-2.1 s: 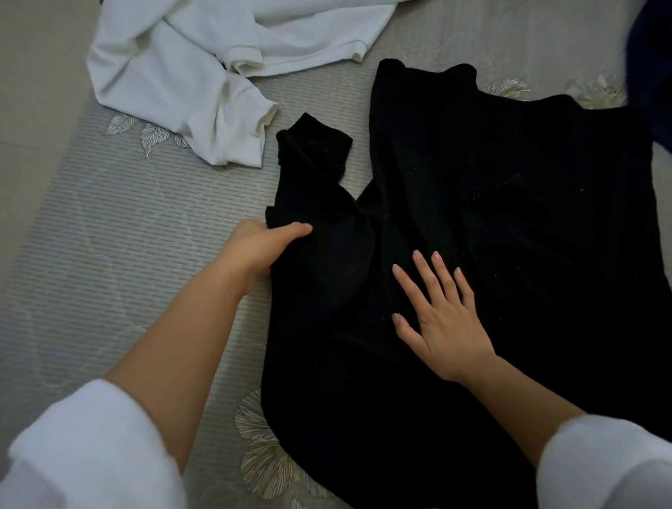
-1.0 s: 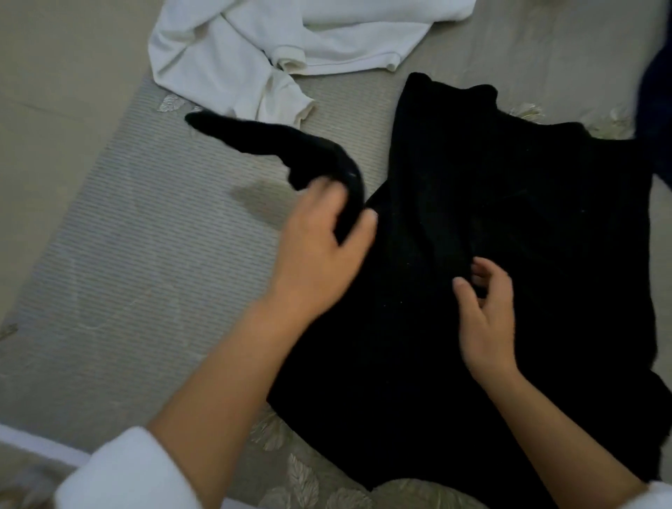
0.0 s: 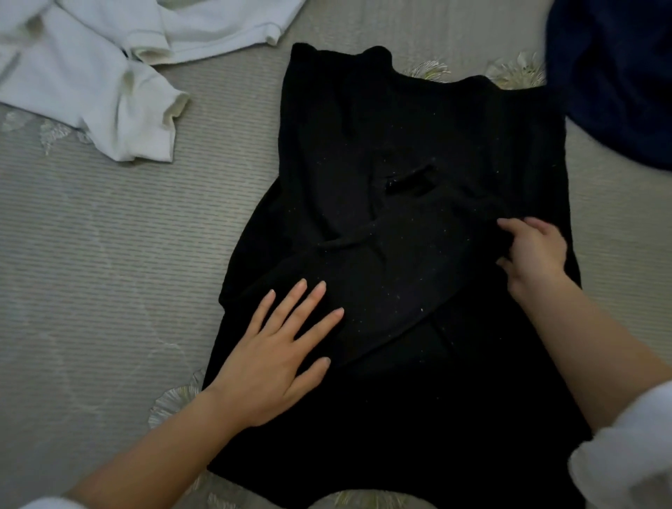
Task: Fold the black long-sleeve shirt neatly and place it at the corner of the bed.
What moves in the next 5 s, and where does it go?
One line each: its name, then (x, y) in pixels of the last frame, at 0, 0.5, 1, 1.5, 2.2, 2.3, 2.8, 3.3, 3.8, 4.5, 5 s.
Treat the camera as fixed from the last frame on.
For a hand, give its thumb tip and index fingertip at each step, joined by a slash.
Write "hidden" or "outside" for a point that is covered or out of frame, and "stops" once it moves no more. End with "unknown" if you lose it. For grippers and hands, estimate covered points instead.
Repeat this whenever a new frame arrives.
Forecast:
black long-sleeve shirt: (410, 289) (405, 271) (420, 238) (415, 244) (407, 275) (410, 282) (429, 337) (435, 461) (414, 347) (402, 316) (406, 318)
left hand: (327, 356)/(336, 309) (291, 89)/(262, 83) outside/(267, 6) (357, 204)/(358, 165) (249, 506)/(298, 427) (261, 459)/(315, 420) (280, 495)/(321, 438) outside (309, 239)/(298, 254) (343, 304)/(334, 261) (376, 364)/(347, 322)
right hand: (500, 220)/(521, 217) (544, 146)/(562, 136) (587, 108)/(594, 105) (440, 240)/(447, 193) outside/(470, 450) outside/(470, 434) outside/(499, 452) outside (571, 263)/(571, 268) (473, 299)/(477, 258) (489, 378)/(491, 330)

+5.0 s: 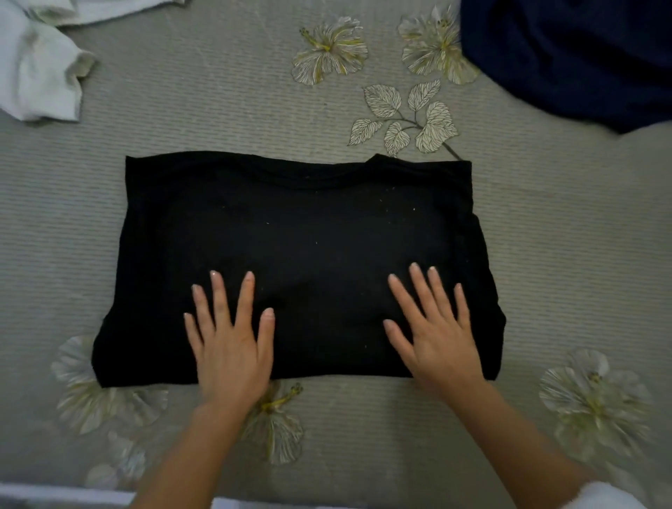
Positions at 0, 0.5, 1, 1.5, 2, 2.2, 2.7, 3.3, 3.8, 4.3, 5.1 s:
black long-sleeve shirt: (304, 268) (288, 258) (288, 246) (279, 256) (287, 253) (293, 248) (298, 243) (328, 288) (323, 301) (352, 335) (642, 361)
left hand: (269, 310)/(246, 272) (457, 383)/(431, 320) (453, 347)/(451, 305) (201, 361)/(195, 323) (109, 391)/(78, 386) (165, 347)/(141, 309) (171, 342)/(150, 307) (347, 381)/(362, 359) (233, 316)/(174, 278) (240, 353)/(239, 309) outside
right hand: (388, 324)/(394, 279) (488, 233)/(511, 216) (442, 218)/(440, 216) (226, 159)/(248, 143) (161, 235)/(155, 185) (207, 275)/(202, 224) (257, 268)/(301, 232) (355, 234)/(356, 192) (365, 299)/(415, 256) (482, 397)/(476, 350) outside

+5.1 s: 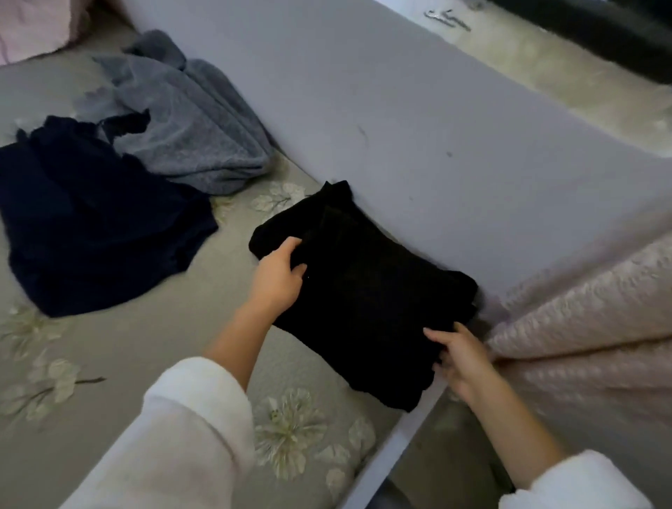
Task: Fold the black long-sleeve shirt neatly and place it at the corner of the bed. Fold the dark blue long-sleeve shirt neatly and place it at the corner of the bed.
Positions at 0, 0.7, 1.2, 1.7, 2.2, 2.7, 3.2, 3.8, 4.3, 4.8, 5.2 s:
black long-sleeve shirt: (373, 310) (374, 284) (353, 289) stops
dark blue long-sleeve shirt: (94, 215) (94, 215) (94, 215) (110, 222) (122, 277) (147, 374) (127, 469) outside outside outside outside
left hand: (304, 262)/(303, 241) (328, 272)/(315, 250) (162, 359)/(143, 348) (130, 320)/(120, 312) (151, 356)/(147, 349) outside/(140, 494) outside unknown
right hand: (421, 330)/(429, 311) (393, 288)/(410, 269) (227, 307)/(223, 289) (172, 265)/(170, 255) (180, 347)/(198, 345) (200, 392)/(224, 362) (193, 404)/(180, 411) (70, 322)/(8, 372) outside unknown

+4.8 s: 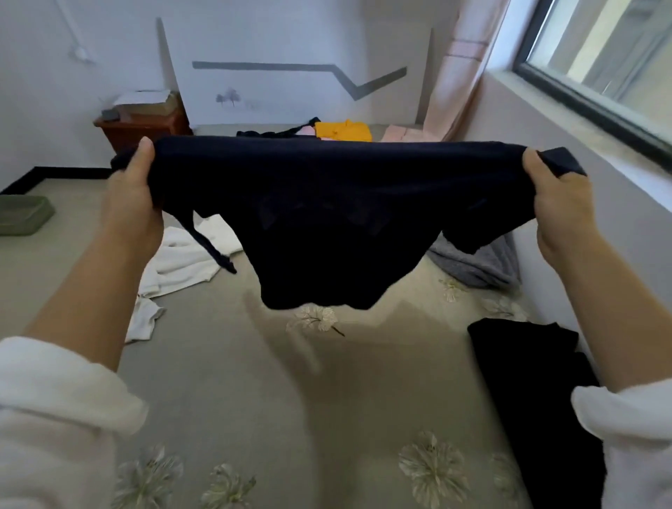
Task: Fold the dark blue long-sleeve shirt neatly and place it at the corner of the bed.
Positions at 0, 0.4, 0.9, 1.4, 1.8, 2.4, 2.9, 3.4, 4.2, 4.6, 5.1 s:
dark blue long-sleeve shirt: (331, 215) (305, 327) (300, 373) (295, 374) (297, 375) (315, 344) (316, 346) (319, 347) (334, 369) (351, 374) (324, 376)
left hand: (147, 135)/(165, 137) (183, 347)/(182, 340) (224, 487)/(228, 495) outside outside (270, 298)/(259, 293) (261, 271)/(259, 269) (296, 299)/(292, 286) (390, 443)/(389, 422) (400, 452)/(391, 419) (387, 469)/(392, 443)
right hand: (524, 148)/(517, 165) (432, 337)/(450, 330) (383, 499)/(380, 497) (335, 508)/outside (349, 491)/(352, 506) (359, 318)/(363, 313) (386, 286)/(388, 284) (347, 308)/(355, 292) (458, 404)/(476, 407) (497, 398)/(488, 395) (346, 354)/(346, 339)

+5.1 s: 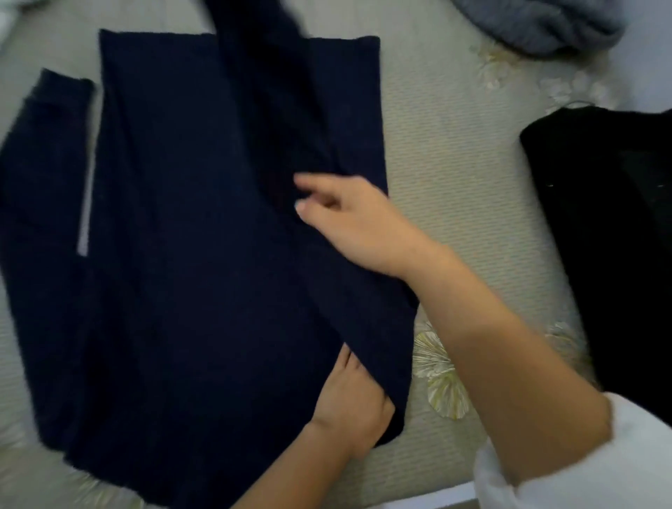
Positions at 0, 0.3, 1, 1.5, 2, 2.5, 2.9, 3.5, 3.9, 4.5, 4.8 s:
dark blue long-sleeve shirt: (231, 262) (240, 261) (251, 247) (245, 247) (237, 243) (203, 245) (211, 239) (190, 252) (206, 255) (209, 254) (220, 256)
left hand: (390, 378)/(395, 334) (361, 441)/(378, 422) (201, 117)/(200, 128) (177, 153)/(151, 138) outside outside (56, 202)/(56, 213) outside (147, 318)/(160, 262) (99, 387)/(113, 332) (146, 424)/(163, 366)
right hand: (296, 199)/(294, 166) (354, 310)/(355, 262) (321, 279)/(329, 237) (291, 270)/(302, 227) (149, 319)/(142, 273) (157, 318)/(151, 275) (159, 319)/(151, 275) (149, 318)/(145, 277) (230, 256)/(226, 236) (200, 181)/(216, 180) (289, 174)/(286, 168)

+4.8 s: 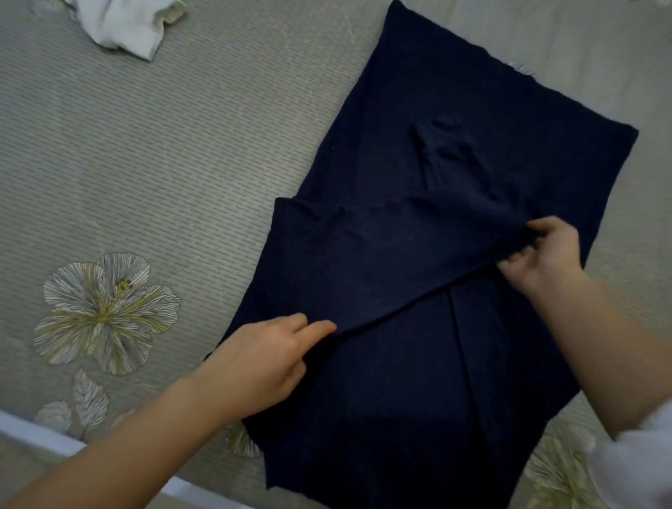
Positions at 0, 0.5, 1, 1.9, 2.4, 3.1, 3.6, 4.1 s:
dark blue long-sleeve shirt: (420, 262) (426, 265) (431, 276) (439, 280) (392, 389) (420, 326) (424, 297) (431, 295)
left hand: (288, 374)/(325, 330) (290, 352)/(329, 299) (353, 355)/(357, 303) (271, 377)/(300, 360) outside (330, 219)/(324, 223) (368, 169)/(365, 172) (407, 197)/(413, 160)
right hand: (518, 223)/(510, 214) (550, 231)/(560, 226) (437, 313)/(452, 266) (491, 484)/(464, 409) outside (601, 355)/(577, 359) (533, 263)/(537, 268) (532, 249)/(548, 239)

